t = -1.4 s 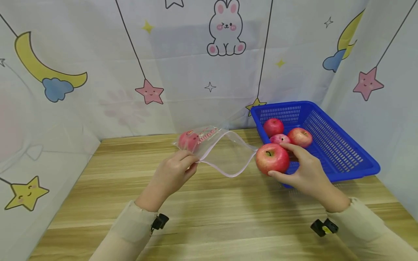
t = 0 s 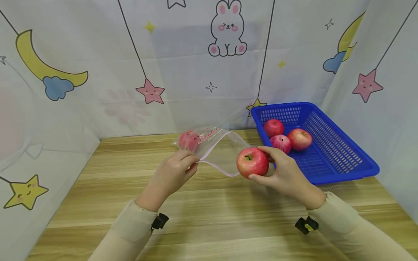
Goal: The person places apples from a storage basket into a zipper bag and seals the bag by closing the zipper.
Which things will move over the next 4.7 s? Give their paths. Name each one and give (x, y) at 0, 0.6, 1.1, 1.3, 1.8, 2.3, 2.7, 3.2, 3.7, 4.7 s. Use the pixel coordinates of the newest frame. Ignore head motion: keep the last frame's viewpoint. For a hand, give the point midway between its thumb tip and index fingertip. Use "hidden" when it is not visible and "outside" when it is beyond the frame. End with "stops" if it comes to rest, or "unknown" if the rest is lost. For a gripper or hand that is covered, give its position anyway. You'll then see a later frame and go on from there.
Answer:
clear zipper bag: (216, 149) (215, 148) (214, 148) (214, 147) (217, 151) (217, 151) (218, 151) (220, 146) (224, 139) (222, 132)
red apple with stem: (252, 163) (245, 162) (240, 161) (238, 160) (209, 149) (209, 149) (209, 149) (212, 146) (213, 144) (209, 144)
red apple: (189, 141) (189, 141) (189, 141) (189, 141) (189, 141) (189, 141) (189, 141) (189, 139) (190, 144) (194, 155)
right hand: (250, 162) (242, 162) (237, 159) (234, 158) (238, 145) (240, 146) (241, 146) (249, 145) (259, 144) (272, 143)

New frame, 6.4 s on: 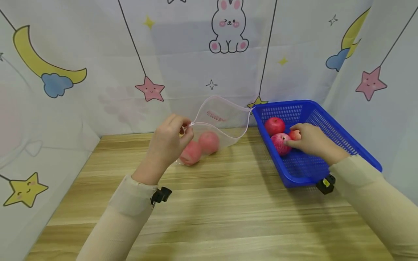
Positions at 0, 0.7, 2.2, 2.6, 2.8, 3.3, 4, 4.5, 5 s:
right hand: (282, 136) (281, 133) (275, 132) (275, 134) (274, 135) (273, 138) (272, 141) (273, 144) (273, 146)

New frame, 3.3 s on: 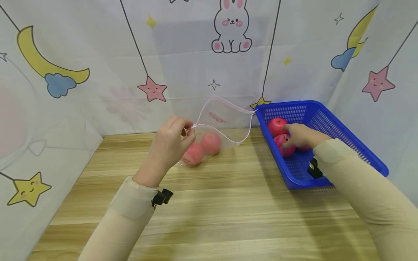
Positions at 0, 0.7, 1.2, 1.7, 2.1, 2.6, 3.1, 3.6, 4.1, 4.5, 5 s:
pink-red striped apple: (284, 146) (284, 146) (285, 148) (285, 149) (286, 148) (286, 147) (288, 145) (290, 144) (290, 141) (290, 139) (291, 136)
right hand: (276, 139) (275, 142) (276, 145) (276, 147) (277, 147) (278, 144) (280, 143) (283, 141) (283, 137) (283, 135) (284, 133)

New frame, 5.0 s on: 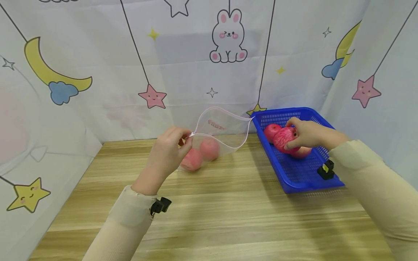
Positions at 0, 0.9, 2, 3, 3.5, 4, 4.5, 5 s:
pink-red striped apple: (286, 140) (286, 138) (279, 133) (273, 129) (268, 128) (261, 128) (252, 127) (243, 129)
right hand: (279, 137) (279, 135) (272, 130) (266, 127) (262, 126) (256, 126) (248, 126) (239, 128)

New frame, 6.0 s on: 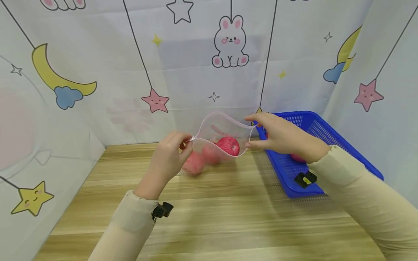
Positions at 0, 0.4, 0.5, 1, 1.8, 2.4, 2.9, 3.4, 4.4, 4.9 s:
left hand: (188, 141) (189, 141) (189, 141) (190, 141) (184, 137) (179, 136) (178, 136) (176, 136) (175, 138) (174, 139)
right hand: (241, 132) (246, 133) (247, 133) (255, 132) (263, 136) (271, 136) (277, 134) (282, 134) (290, 132) (290, 130)

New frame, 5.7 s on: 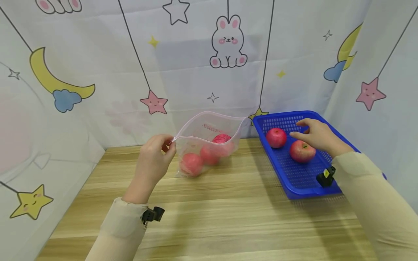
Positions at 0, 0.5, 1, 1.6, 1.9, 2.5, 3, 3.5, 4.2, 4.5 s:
right hand: (287, 129) (287, 128) (288, 130) (290, 135) (292, 138) (291, 145) (291, 148) stops

